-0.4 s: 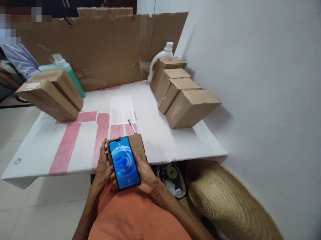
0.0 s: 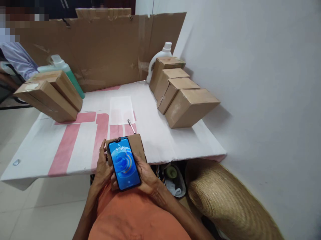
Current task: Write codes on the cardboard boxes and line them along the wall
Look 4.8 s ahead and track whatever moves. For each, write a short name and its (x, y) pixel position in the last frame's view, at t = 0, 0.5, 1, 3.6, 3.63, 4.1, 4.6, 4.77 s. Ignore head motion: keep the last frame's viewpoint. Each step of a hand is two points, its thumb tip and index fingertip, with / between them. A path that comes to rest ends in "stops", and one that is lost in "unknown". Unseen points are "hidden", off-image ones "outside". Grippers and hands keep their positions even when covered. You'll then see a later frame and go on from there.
flat brown cardboard box: (136, 151) (116, 166) (124, 160) (200, 120) stops
brown cardboard box with white label: (47, 101) (47, 101) (47, 101) (52, 105) (54, 104) (89, 114) (105, 134) (108, 138)
black smartphone: (124, 163) (131, 159) (154, 131) stops
left hand: (120, 158)/(105, 139) (121, 157)/(103, 140) (118, 153)/(101, 140) (44, 103)/(50, 106) (45, 105)/(54, 108) (103, 142)/(90, 133) (118, 156)/(115, 135) (115, 153)/(117, 135)
right hand: (130, 150)/(116, 161) (139, 145)/(122, 158) (156, 123)/(155, 133) (83, 123)/(86, 117) (81, 122)/(85, 115) (103, 122)/(103, 117) (128, 122)/(118, 133) (137, 117)/(121, 128)

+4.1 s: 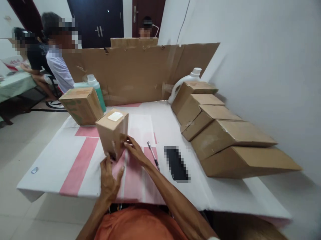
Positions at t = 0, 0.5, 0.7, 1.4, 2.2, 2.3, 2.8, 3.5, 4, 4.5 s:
brown cardboard box with white label: (113, 133) (131, 165) (134, 172) (126, 180) (153, 210) (152, 208) (156, 211) (156, 212) (154, 211) (154, 211)
pen: (153, 155) (153, 155) (153, 155) (153, 155) (153, 155) (153, 155) (168, 147) (179, 165) (183, 138) (153, 151)
left hand: (121, 166)/(108, 152) (138, 191)/(141, 167) (135, 187)/(143, 167) (123, 166)/(106, 148) (139, 170)/(132, 152) (138, 171)/(131, 153) (145, 175)/(136, 154) (146, 178)/(136, 154) (144, 177)/(134, 154) (143, 174)/(133, 153)
right hand: (124, 142)/(123, 135) (152, 149)/(138, 158) (164, 145)/(143, 153) (158, 161)/(145, 150) (146, 180)/(136, 166) (154, 164)/(141, 164) (162, 157)/(162, 160) (156, 169)/(156, 171) (163, 146)/(164, 149) (158, 160)/(162, 159)

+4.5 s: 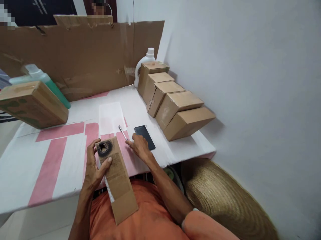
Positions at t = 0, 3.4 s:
brown cardboard box with white label: (118, 180) (118, 191)
black smartphone: (145, 136) (123, 155)
right hand: (128, 141)/(133, 139) (130, 141)/(116, 152)

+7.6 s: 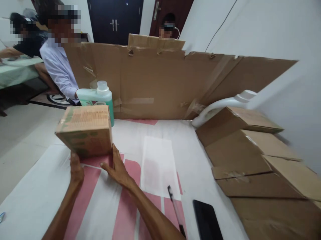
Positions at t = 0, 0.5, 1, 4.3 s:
green-printed coconut cardboard box: (86, 131) (124, 238) outside outside
left hand: (74, 152)/(78, 143) outside outside unknown
right hand: (100, 164)/(113, 143) (175, 234)/(156, 206) outside/(159, 235) unknown

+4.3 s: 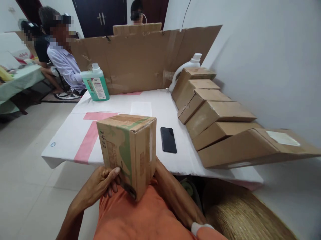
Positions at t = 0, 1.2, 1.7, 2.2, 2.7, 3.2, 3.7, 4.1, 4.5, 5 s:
green-printed coconut cardboard box: (128, 153) (133, 160) (126, 166) (140, 163) (129, 166) (136, 164) (138, 159) (140, 160) (142, 159) (143, 162)
pen: (148, 130) (148, 130) (148, 130) (148, 130) (148, 130) (148, 130) (148, 130) (147, 130) (184, 124) (151, 143)
left hand: (123, 170)/(119, 189) (100, 148)/(103, 144) (118, 126)/(116, 124) (117, 128)/(124, 128) (111, 139)/(110, 132) (123, 137)/(122, 130) (123, 136)/(120, 132) (122, 136)/(121, 133) (129, 141)/(125, 132) (134, 142)/(127, 130)

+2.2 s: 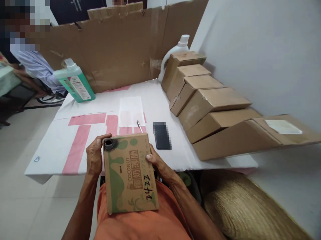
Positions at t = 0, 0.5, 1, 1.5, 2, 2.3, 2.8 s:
green-printed coconut cardboard box: (130, 173) (120, 177) (126, 176) (128, 168) (131, 170) (132, 170) (133, 174)
pen: (139, 127) (139, 127) (139, 127) (139, 127) (140, 128) (174, 121) (142, 145)
left hand: (100, 138)/(109, 134) (96, 150)/(94, 142) (109, 146)/(107, 138) (108, 145)/(105, 139) (108, 145)/(107, 140) (115, 151)/(111, 139) (122, 150)/(113, 137)
right hand: (147, 154)/(141, 141) (95, 148)/(109, 140) (106, 145)/(120, 138) (151, 124)/(151, 122) (141, 135)/(146, 137) (149, 123)/(149, 124) (120, 147)/(118, 149)

